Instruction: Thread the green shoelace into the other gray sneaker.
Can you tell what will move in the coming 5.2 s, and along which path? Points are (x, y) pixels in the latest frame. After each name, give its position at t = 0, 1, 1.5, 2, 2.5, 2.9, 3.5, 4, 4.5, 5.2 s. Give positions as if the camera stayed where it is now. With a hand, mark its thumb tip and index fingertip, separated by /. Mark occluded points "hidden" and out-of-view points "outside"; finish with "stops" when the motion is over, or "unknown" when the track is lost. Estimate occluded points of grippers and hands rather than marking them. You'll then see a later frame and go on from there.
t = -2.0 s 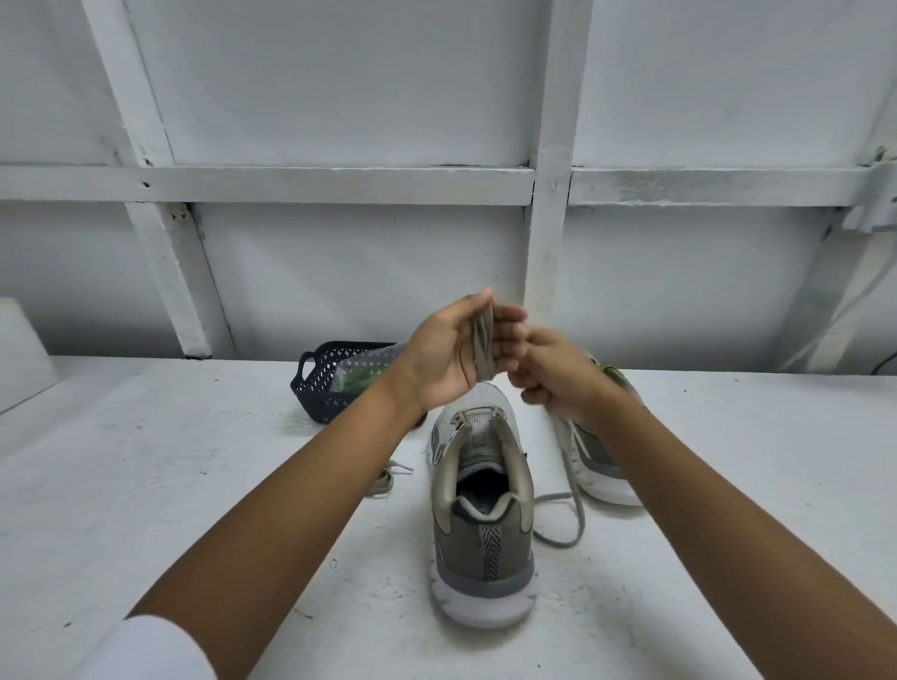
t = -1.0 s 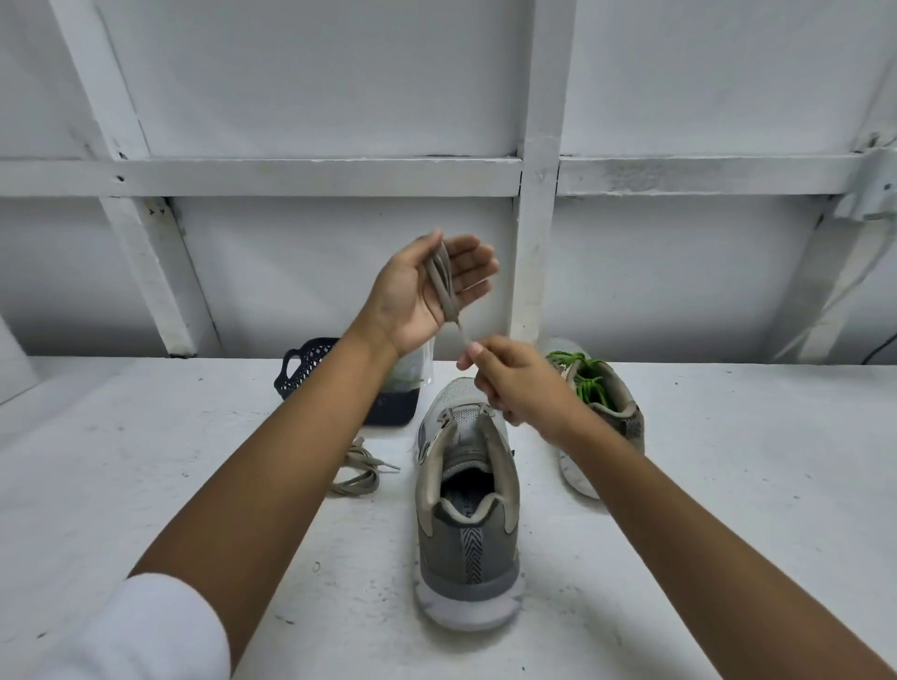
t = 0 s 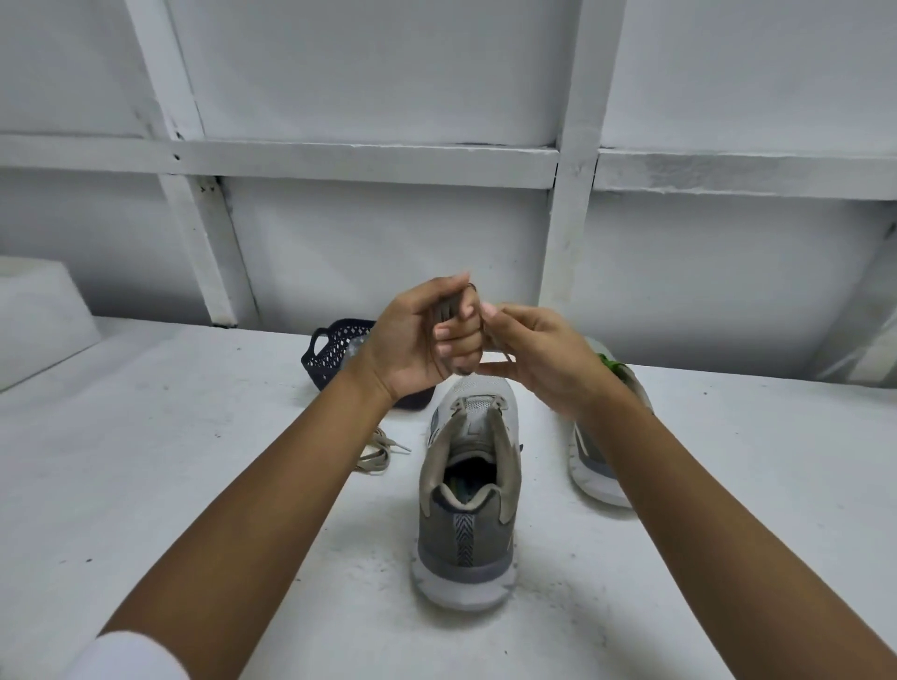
gray shoelace: (465, 311) (357, 387) (358, 459) (361, 470) stops
clear plastic zip bag: (357, 345) (357, 345) (357, 345) (366, 336) (366, 340) (362, 337) (358, 304) (424, 285) (439, 306) (411, 298)
green shoelace: (361, 355) (361, 355) (361, 355) (361, 355) (349, 353) (342, 346) (335, 304) (385, 274) (423, 302) (437, 343)
left hand: (484, 277)/(482, 314) (365, 349)/(364, 376) (368, 435)/(356, 440) (369, 355)/(372, 365) (465, 336)/(436, 342) (436, 337)/(434, 340) (449, 303)/(448, 309) (471, 311)/(463, 311) (416, 279)/(437, 286) (369, 279)/(395, 277)
right hand: (471, 305)/(455, 327) (370, 376)/(377, 395) (388, 453)/(401, 462) (424, 345)/(427, 351) (457, 336)/(461, 335) (450, 328)/(454, 331) (458, 334)/(467, 327) (504, 314)/(485, 316) (484, 329)/(471, 342) (496, 355)/(495, 360)

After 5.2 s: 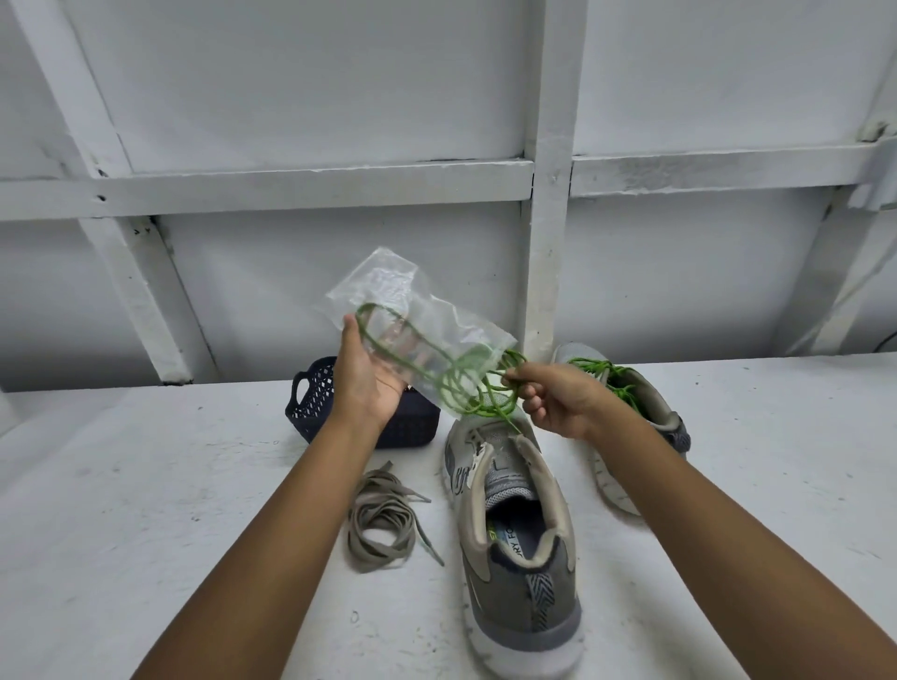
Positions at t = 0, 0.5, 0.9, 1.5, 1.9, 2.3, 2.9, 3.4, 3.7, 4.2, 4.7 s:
gray shoelace: (383, 530) (383, 530) (383, 530) (383, 530) (357, 526) (402, 496) (446, 376) (419, 348) (435, 385) (418, 385) (406, 391)
clear plastic zip bag: (418, 331) (404, 328) (374, 335) (341, 343) (327, 352) (328, 351) (353, 352) (369, 358) (422, 373) (419, 365) (410, 368)
green shoelace: (474, 381) (525, 426) (553, 442) (516, 447) stops
left hand: (358, 314)/(387, 309) (335, 319)/(363, 308) (305, 322)/(331, 308) (271, 337)/(298, 325) (256, 347)/(283, 335) (260, 349)/(287, 335) (282, 353)/(308, 339) (336, 372)/(356, 360) (338, 399)/(343, 402) (366, 400)/(391, 401) (354, 384)/(392, 370)
right hand: (505, 378)/(507, 384) (452, 389)/(469, 400) (546, 388)/(552, 391) (380, 494)/(409, 483) (348, 553)/(389, 522) (400, 502)/(406, 502) (444, 385)/(443, 388) (409, 337)/(412, 346) (436, 331)/(437, 340) (413, 278)/(400, 309) (416, 276)/(411, 288)

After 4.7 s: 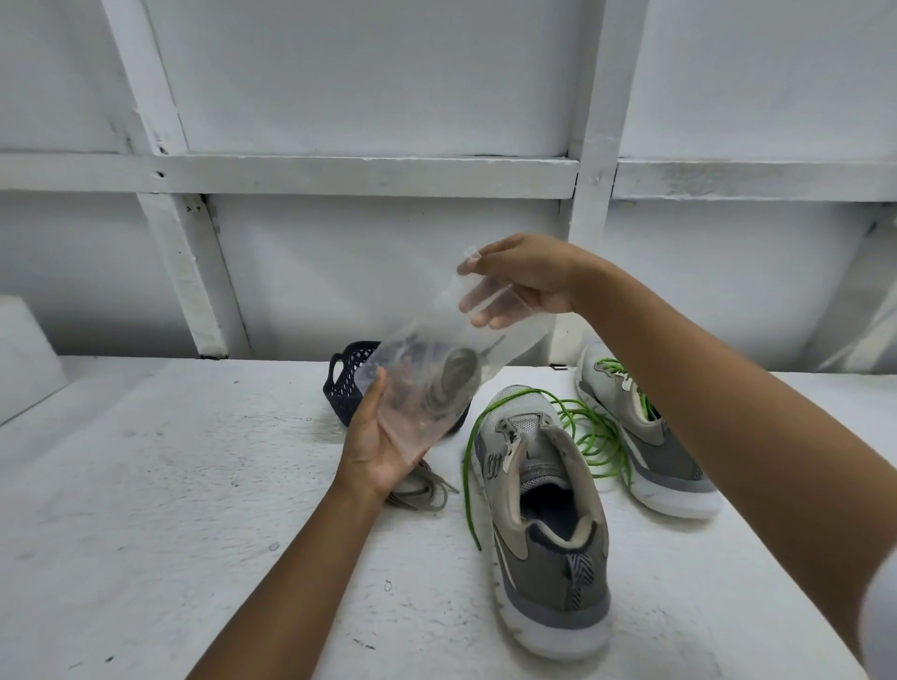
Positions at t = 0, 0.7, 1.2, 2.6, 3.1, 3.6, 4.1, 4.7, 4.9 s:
gray shoelace: (446, 376) (400, 368) (397, 371) (434, 407) (422, 400) (427, 405) (427, 395) (494, 362) (507, 336)
gray shoelace: (419, 488) (419, 488) (391, 483) (489, 333) (470, 338) (472, 349) (458, 341) (486, 313) (494, 294)
clear plastic zip bag: (448, 355) (404, 340) (402, 341) (447, 378) (436, 367) (440, 371) (435, 362) (468, 331) (479, 300)
left hand: (397, 365)/(431, 355) (358, 359)/(372, 348) (356, 361)/(369, 353) (415, 395)/(423, 379) (394, 388)/(398, 370) (401, 394)/(409, 377) (400, 374)/(409, 355) (443, 243)/(457, 251) (416, 231)/(424, 231)
right hand: (465, 264)/(458, 277) (456, 426)/(457, 430) (402, 499)/(387, 464) (466, 327)/(459, 335) (502, 288)/(494, 287) (500, 292)/(502, 295) (481, 294)/(489, 321) (492, 247)/(496, 257) (520, 208)/(517, 173)

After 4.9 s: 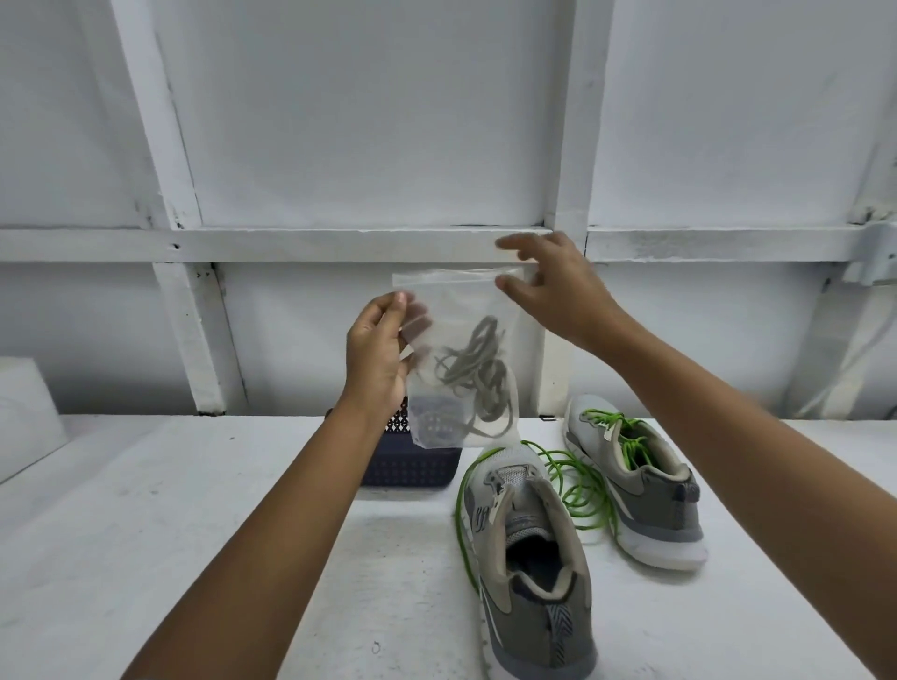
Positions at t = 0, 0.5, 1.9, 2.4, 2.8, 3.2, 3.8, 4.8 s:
gray shoelace: (489, 390) (503, 410) (486, 444) (488, 447) (492, 447) (493, 450) (449, 401) hidden
gray shoelace: (472, 353) (473, 385) (451, 430) (455, 437) (459, 443) (461, 444) (422, 377) hidden
clear plastic zip bag: (462, 358) (479, 367) (477, 391) (479, 399) (479, 405) (480, 408) (465, 349) (404, 426)
left hand: (405, 296)/(412, 297) (407, 291)/(414, 293) (441, 325)/(445, 334) (463, 337)/(465, 336) (466, 339)/(468, 345) (469, 343)/(471, 347) (383, 334)/(369, 341) (357, 435)/(365, 437)
right hand: (495, 276)/(493, 246) (517, 284)/(523, 287) (491, 340)/(496, 342) (488, 341)/(490, 342) (479, 341)/(476, 333) (478, 342)/(480, 341) (508, 289)/(511, 298) (445, 428)/(448, 427)

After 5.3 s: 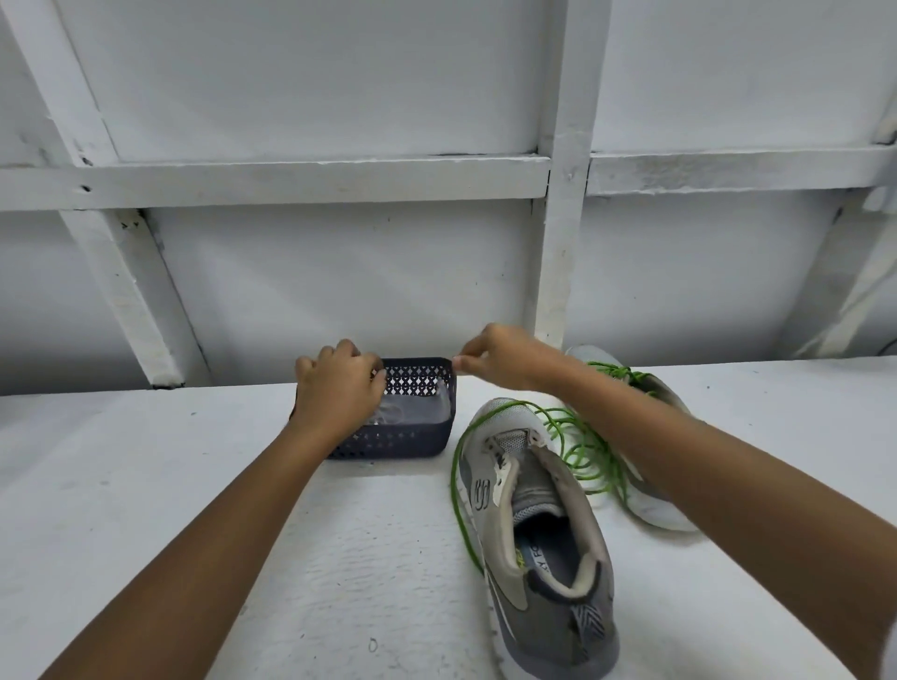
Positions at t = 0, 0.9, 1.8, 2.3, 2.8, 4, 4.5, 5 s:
green shoelace: (586, 451) (586, 451) (577, 447) (583, 467) (584, 470) (588, 473) stops
left hand: (382, 362)/(378, 358) (461, 532)/(472, 521) (455, 419)/(473, 426) (489, 453)/(483, 456) (485, 476)/(488, 476) (466, 431)/(469, 432) (478, 425)/(479, 426) (516, 429)/(496, 451)
right hand: (451, 359)/(455, 367) (618, 486)/(607, 477) (563, 407)/(530, 399) (551, 419)/(537, 420) (547, 417)/(532, 414) (514, 434)/(550, 442) (515, 433)/(553, 449) (504, 431)/(536, 439)

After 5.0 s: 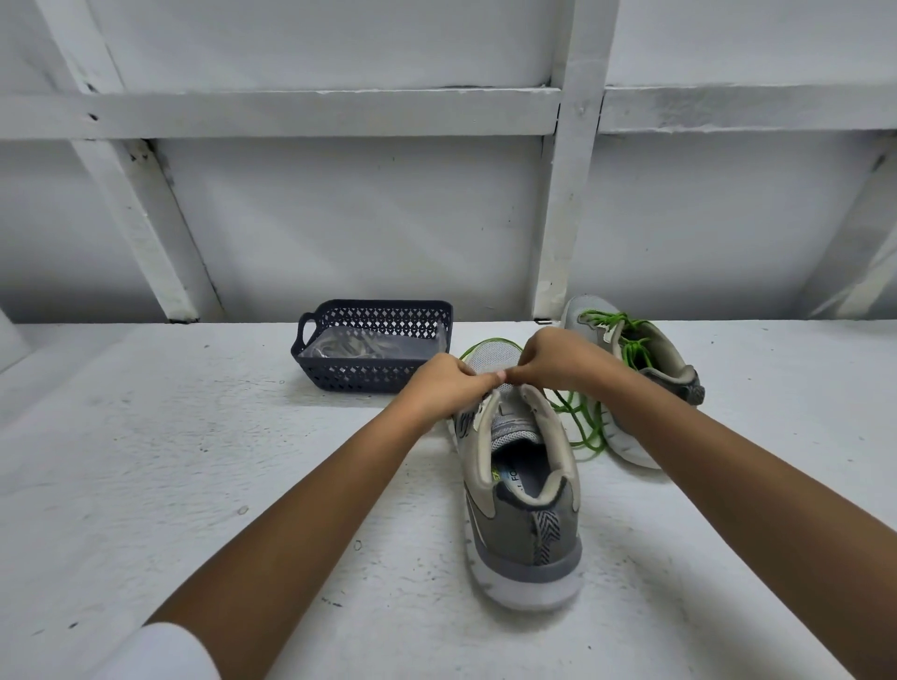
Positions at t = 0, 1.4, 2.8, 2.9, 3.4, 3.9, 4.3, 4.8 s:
green shoelace: (576, 414) (576, 425) (539, 366) (539, 368) (542, 372) stops
left hand: (504, 367)/(485, 388) (472, 377)/(457, 393) (506, 382)/(482, 360) (508, 356)/(484, 335) (495, 321)/(500, 316) (510, 327)/(516, 328) (513, 323)/(523, 325) (513, 320)/(521, 324)
right hand: (494, 369)/(525, 379) (490, 385)/(488, 377) (502, 277)/(502, 278) (503, 281)/(503, 283) (501, 305)/(501, 296) (510, 286)/(506, 285) (497, 316)/(492, 307) (497, 313)/(496, 301)

